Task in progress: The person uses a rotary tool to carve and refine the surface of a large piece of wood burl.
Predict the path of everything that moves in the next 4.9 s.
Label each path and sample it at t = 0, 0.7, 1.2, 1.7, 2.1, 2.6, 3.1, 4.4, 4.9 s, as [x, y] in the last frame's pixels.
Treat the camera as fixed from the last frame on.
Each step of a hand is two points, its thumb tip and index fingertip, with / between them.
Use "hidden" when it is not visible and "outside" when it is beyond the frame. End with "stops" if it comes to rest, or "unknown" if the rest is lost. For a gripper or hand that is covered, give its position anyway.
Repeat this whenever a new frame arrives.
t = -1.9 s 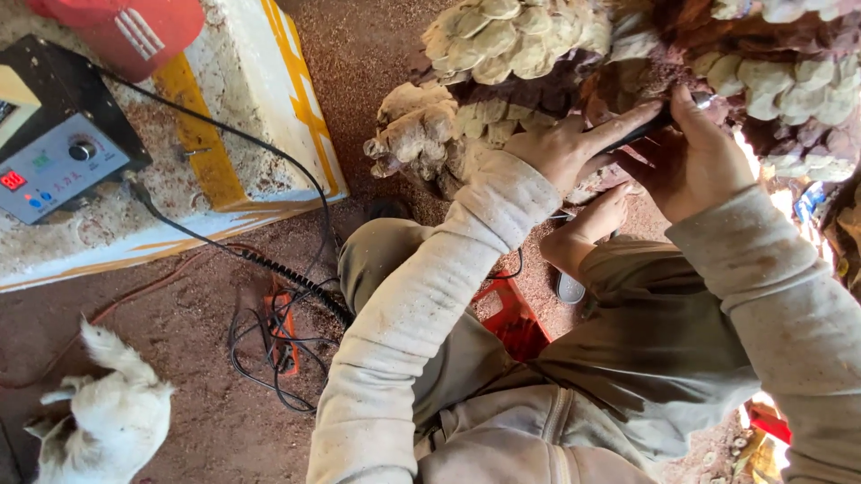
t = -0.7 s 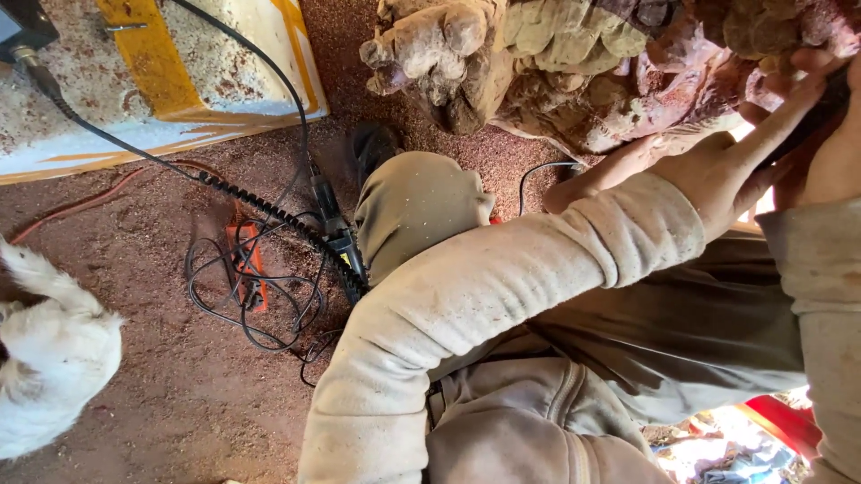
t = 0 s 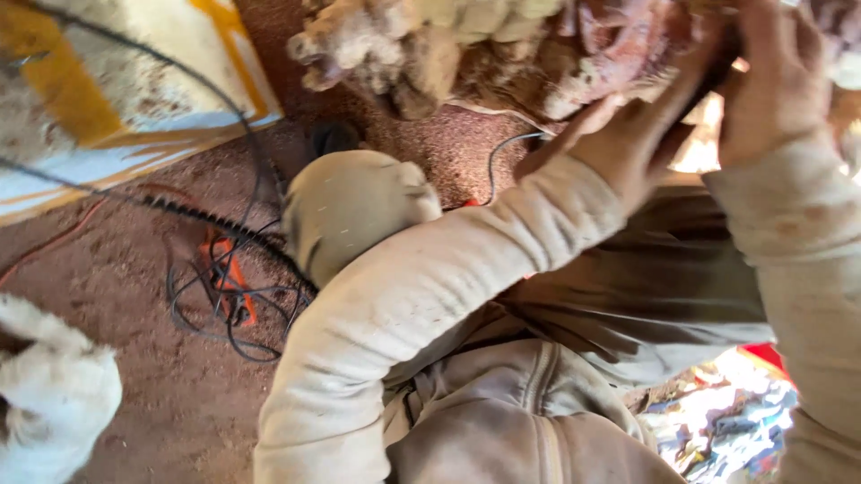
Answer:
black rotary carving tool: [709, 78] [699, 86] [689, 77] [680, 84] [677, 82] [663, 76] [664, 79] [683, 80] [691, 82]
left hand: [688, 137]/[698, 57] [677, 140]/[698, 48] [674, 134]/[687, 43] [667, 124]/[693, 42] [663, 125]/[697, 35] [651, 112]/[680, 32] [661, 113]/[680, 31] [664, 125]/[699, 43] [660, 133]/[716, 52]
right hand: [736, 15]/outside outside/[718, 5] outside/[709, 21] outside outside outside/[705, 3] outside outside/[715, 24] outside/[721, 24]

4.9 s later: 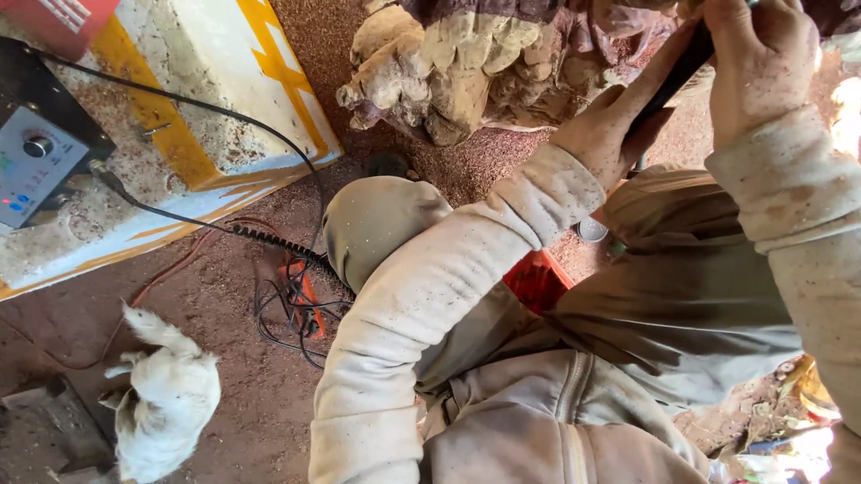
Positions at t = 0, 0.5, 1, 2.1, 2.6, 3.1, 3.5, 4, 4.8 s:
black rotary carving tool: [677, 74] [698, 75] [692, 74] [692, 82] [668, 95] [742, 119] [741, 118] [735, 122] [731, 85]
left hand: [660, 126]/[689, 44] [670, 134]/[689, 53] [683, 125]/[685, 51] [674, 141]/[680, 62] [662, 130]/[674, 53] [752, 151]/[730, 79] [758, 148]/[736, 72] [752, 144]/[731, 71] [736, 114]/[723, 55]
right hand: outside/[698, 15] outside/[719, 8] outside/[713, 13] [712, 13]/[704, 32] [699, 9]/[694, 4] [743, 1]/outside outside/[749, 6] outside/[740, 13] outside/[745, 1]

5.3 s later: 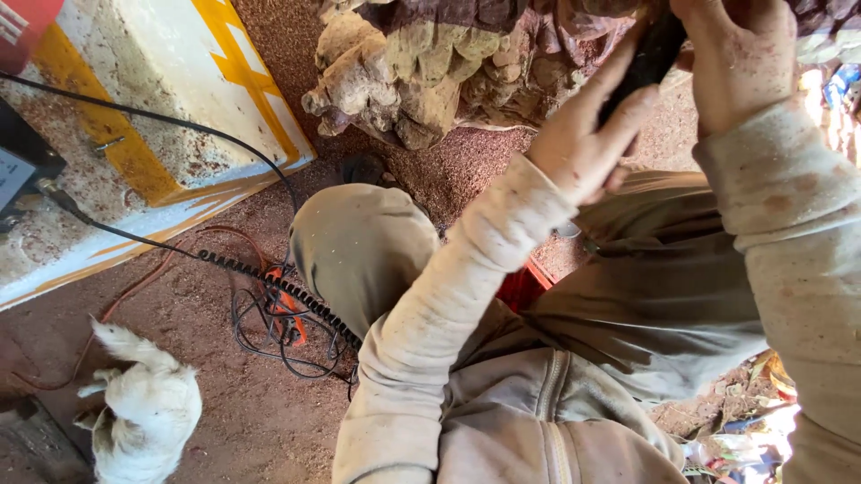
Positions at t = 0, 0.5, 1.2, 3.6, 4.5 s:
black rotary carving tool: [648, 60] [636, 57] [663, 58] [748, 128] [670, 116]
left hand: [652, 99]/[640, 24] [631, 96]/[631, 19] [653, 97]/[654, 21] [817, 158]/[740, 59] [675, 160]/[679, 91]
right hand: outside outside/[657, 10] outside [781, 194]/[769, 151] [685, 69]/[683, 81]

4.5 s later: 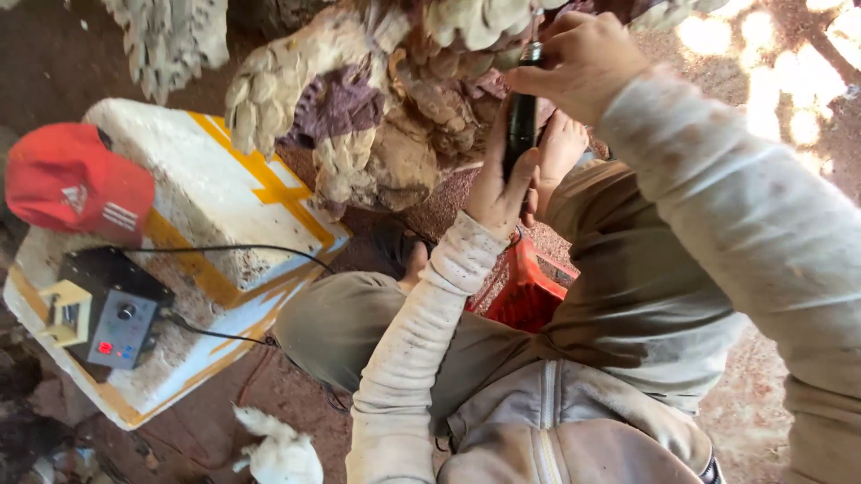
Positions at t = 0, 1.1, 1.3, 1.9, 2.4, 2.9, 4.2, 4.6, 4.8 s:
black rotary carving tool: [522, 118] [528, 113] [537, 108] [542, 107] [545, 111] [546, 113] [493, 116] stops
left hand: [535, 153]/[511, 100] [546, 141]/[517, 90] [555, 137]/[526, 87] [560, 132]/[532, 82] [565, 129]/[540, 79] [567, 137]/[538, 83] [500, 151]/[479, 95] stops
right hand: [511, 80]/[532, 81] [513, 63]/[542, 70] [521, 60]/[546, 59] [519, 56]/[541, 56] [519, 54]/[540, 49] [520, 64]/[537, 52] [493, 70]/[520, 101] stops

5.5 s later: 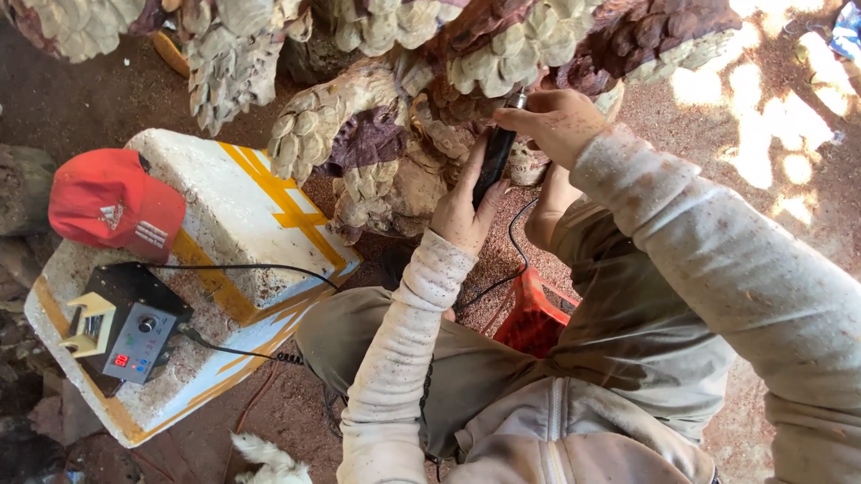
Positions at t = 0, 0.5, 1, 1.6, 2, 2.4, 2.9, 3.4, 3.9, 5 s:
black rotary carving tool: [496, 153] [500, 162] [474, 185] [429, 144] [436, 132] [428, 133] [427, 126] [421, 127] [439, 119] [431, 133]
left hand: [502, 187]/[480, 138] [488, 178]/[502, 153] [480, 203]/[459, 168] [449, 165]/[401, 136] [463, 149]/[405, 121] [452, 152]/[400, 122] [459, 139]/[409, 112] [452, 144]/[400, 115] [447, 170]/[382, 109] [466, 189]/[389, 120]
right hand: [498, 117]/[515, 121] [491, 133]/[507, 141] [454, 154]/[491, 166] [404, 112]/[439, 126] [412, 93]/[439, 106] [408, 95]/[433, 102] [394, 103]/[406, 94] [390, 100]/[406, 94] [426, 56]/[432, 59] [398, 80]/[427, 106]

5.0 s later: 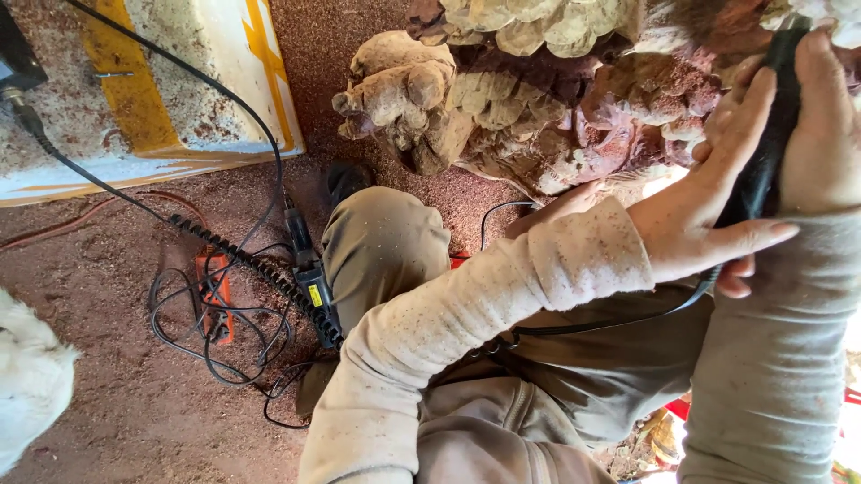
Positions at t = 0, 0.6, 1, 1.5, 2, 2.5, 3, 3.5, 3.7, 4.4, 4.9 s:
black rotary carving tool: [767, 141] [733, 132] [741, 131] [733, 121] [729, 123] [715, 121] [699, 107] [692, 100] stops
left hand: [773, 239]/[763, 83] [727, 184]/[732, 86] [729, 184]/[744, 83] [719, 174]/[735, 79] [708, 179]/[726, 87] [697, 176]/[716, 88] [690, 162]/[702, 73] [687, 157]/[695, 69] [686, 153]/[691, 63] [697, 157]/[696, 63] [690, 158]/[688, 66]
right hand: [815, 49]/[734, 93] [796, 66]/[745, 63] [800, 72]/[747, 66] [799, 64]/[750, 59] [775, 64]/[742, 73] [774, 66]/[736, 75] [762, 43]/[727, 43] [744, 38]/[719, 34] [746, 35]/[720, 30] [740, 29]/[713, 29] [735, 32]/[702, 34]

